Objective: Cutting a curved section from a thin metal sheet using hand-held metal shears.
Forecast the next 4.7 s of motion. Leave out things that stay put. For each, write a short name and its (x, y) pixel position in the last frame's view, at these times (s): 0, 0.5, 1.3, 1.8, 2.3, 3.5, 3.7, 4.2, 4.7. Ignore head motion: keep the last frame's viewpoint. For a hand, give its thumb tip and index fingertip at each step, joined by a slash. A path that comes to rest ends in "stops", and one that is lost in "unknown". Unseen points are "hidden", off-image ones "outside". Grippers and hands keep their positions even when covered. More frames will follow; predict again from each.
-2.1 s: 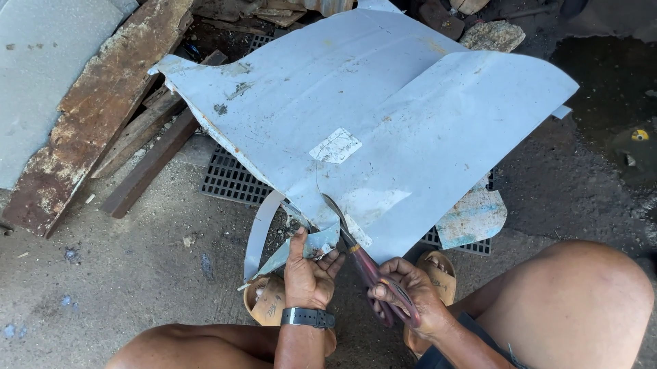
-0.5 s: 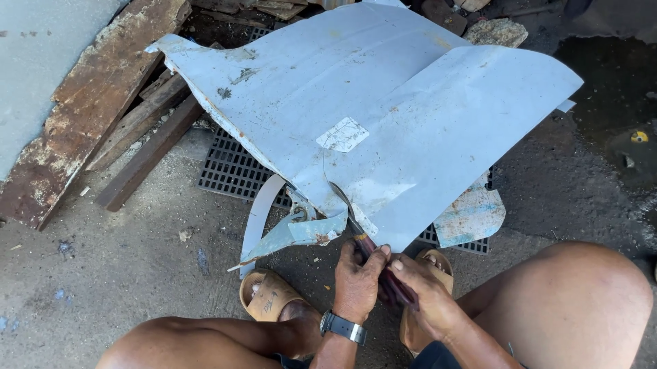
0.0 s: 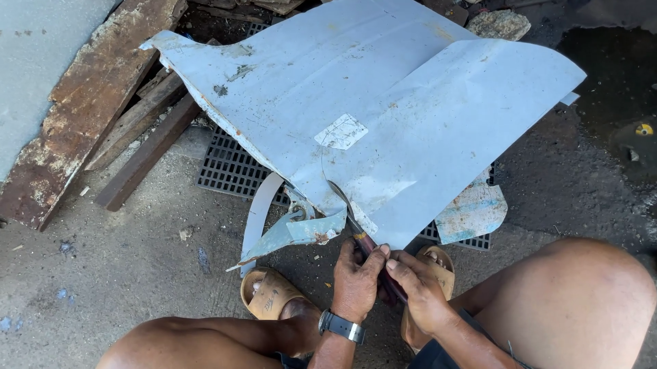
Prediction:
metal shears with maroon handles: (370, 250) (369, 249) (391, 248) (386, 247) (379, 251) (369, 250) (371, 250) (366, 249) (386, 249)
left hand: (383, 251)/(375, 250) (364, 261)/(340, 250) (321, 193)/(299, 195) (318, 194)/(303, 195) (314, 195)/(309, 195) (316, 197)/(310, 197) (315, 198)/(310, 199) (317, 196)/(312, 199) (327, 197)/(321, 201)
right hand: (395, 265)/(379, 260) (391, 269)/(375, 264) (419, 247)/(401, 261) (428, 244)/(393, 260) (397, 274)/(386, 256) (394, 262)/(370, 265) (391, 260)/(371, 261) (385, 265)/(370, 258) (416, 253)/(407, 259)

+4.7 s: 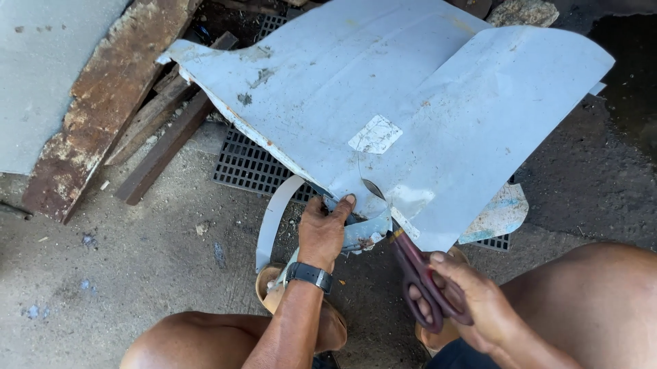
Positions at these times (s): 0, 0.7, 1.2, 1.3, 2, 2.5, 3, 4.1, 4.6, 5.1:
metal shears with maroon handles: (409, 254) (404, 252) (406, 254) (404, 252) (408, 252) (402, 253) (393, 255) (393, 245) (395, 243) (414, 250)
left hand: (349, 200)/(342, 203) (351, 200)/(346, 206) (350, 200)/(347, 205) (350, 199)/(346, 206) (349, 202)/(345, 207) (351, 202)/(347, 204) (347, 197)/(337, 202) (369, 220)/(357, 199) (352, 206)/(344, 196) (392, 226)/(379, 207)
right hand: (441, 260)/(429, 265) (418, 272)/(397, 257) (416, 271)/(401, 257) (416, 271)/(401, 255) (433, 266)/(407, 254) (422, 264)/(399, 270) (418, 264)/(395, 264) (419, 256)/(396, 258) (421, 254)/(401, 259) (459, 267)/(428, 264)

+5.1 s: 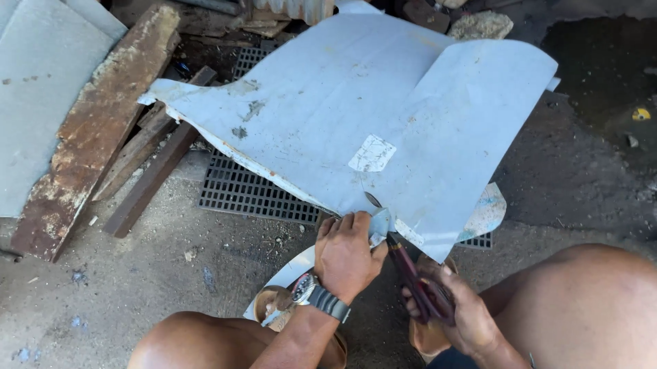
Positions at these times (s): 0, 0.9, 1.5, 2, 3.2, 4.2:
metal shears with maroon handles: (402, 261) (385, 261) (389, 259) (382, 259) (374, 268) (372, 263)
left hand: (379, 241)/(365, 224) (367, 237)/(350, 225) stops
right hand: (447, 275)/(418, 275) (395, 285)/(386, 272) (421, 278)/(404, 274) (403, 276)/(380, 278) (385, 293)/(378, 279) (377, 288)/(373, 272)

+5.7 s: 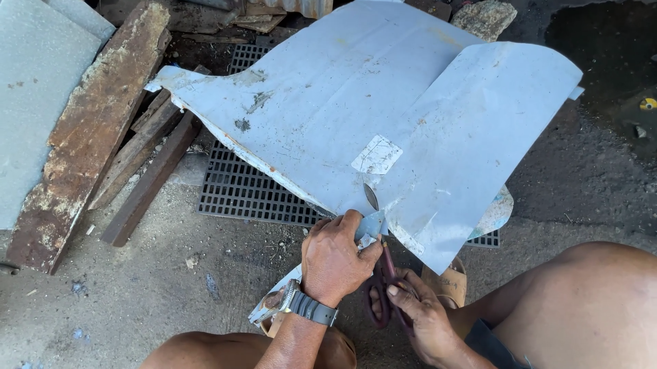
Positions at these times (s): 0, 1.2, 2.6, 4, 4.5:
pale blue metal sheet: (392, 128) (407, 132) (418, 147) (394, 154) (400, 141)
metal shears with maroon handles: (385, 260) (455, 262) (519, 179) (462, 194) (417, 193)
left hand: (373, 239)/(358, 233) (297, 213)/(292, 201) (273, 177)/(262, 157) (277, 253)/(254, 268) (310, 190)/(302, 196)
right hand: (394, 289)/(384, 277) (490, 304)/(473, 293) (515, 199)/(518, 198) (448, 222)/(453, 218) (402, 222)/(410, 213)

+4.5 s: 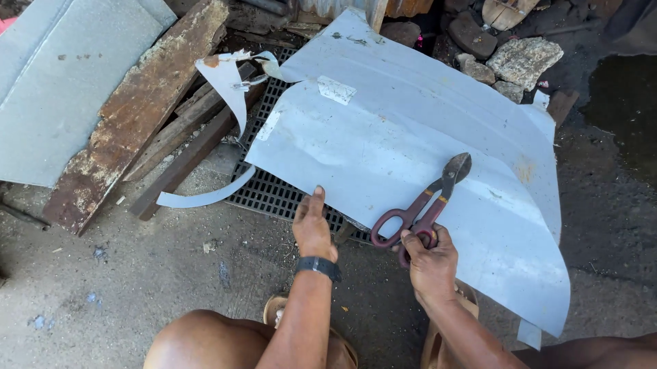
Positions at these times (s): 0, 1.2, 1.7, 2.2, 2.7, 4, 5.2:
pale blue metal sheet: (416, 154) (409, 145) (385, 155) (371, 160) (374, 155) (399, 183) (403, 179)
metal shears with maroon handles: (426, 208) (517, 167) (509, 192) (446, 252) (441, 260) (447, 228) (510, 203)
left hand: (321, 189)/(313, 196) (290, 163)/(290, 167) (239, 157)/(245, 152) (229, 172)/(237, 188) (245, 155)/(241, 175) (310, 302)/(312, 301) (415, 327)/(406, 268)
right hand: (407, 234)/(417, 228) (520, 183)/(521, 178) (488, 226)/(495, 218) (428, 278)/(435, 276) (439, 299)/(440, 289) (448, 257)/(443, 235) (492, 244)/(502, 225)

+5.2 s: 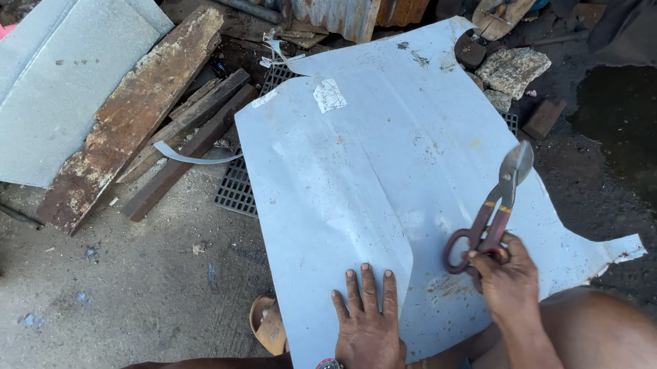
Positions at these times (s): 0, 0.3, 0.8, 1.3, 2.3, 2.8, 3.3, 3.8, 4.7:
pale blue metal sheet: (388, 190) (386, 190) (384, 186) (383, 192) (381, 194) (388, 195) (401, 192) (405, 193) (409, 198)
metal shears with maroon handles: (491, 217) (451, 242) (456, 242) (437, 218) (422, 228) (422, 227) (444, 219) (451, 222) (459, 242)
left hand: (394, 337)/(388, 278) (391, 334)/(389, 277) (387, 327)/(389, 278) (398, 340)/(394, 278) (397, 341)/(395, 275) (388, 332)/(396, 273) (333, 235)/(283, 219) (305, 234)/(303, 236) (294, 234)/(293, 236)
right hand: (472, 257)/(482, 238) (463, 270)/(460, 243) (483, 268)/(467, 255) (466, 217)/(431, 211) (448, 230)/(408, 225) (450, 229)/(412, 224) (473, 217)/(433, 218) (489, 232)/(447, 227) (498, 249)/(460, 246)

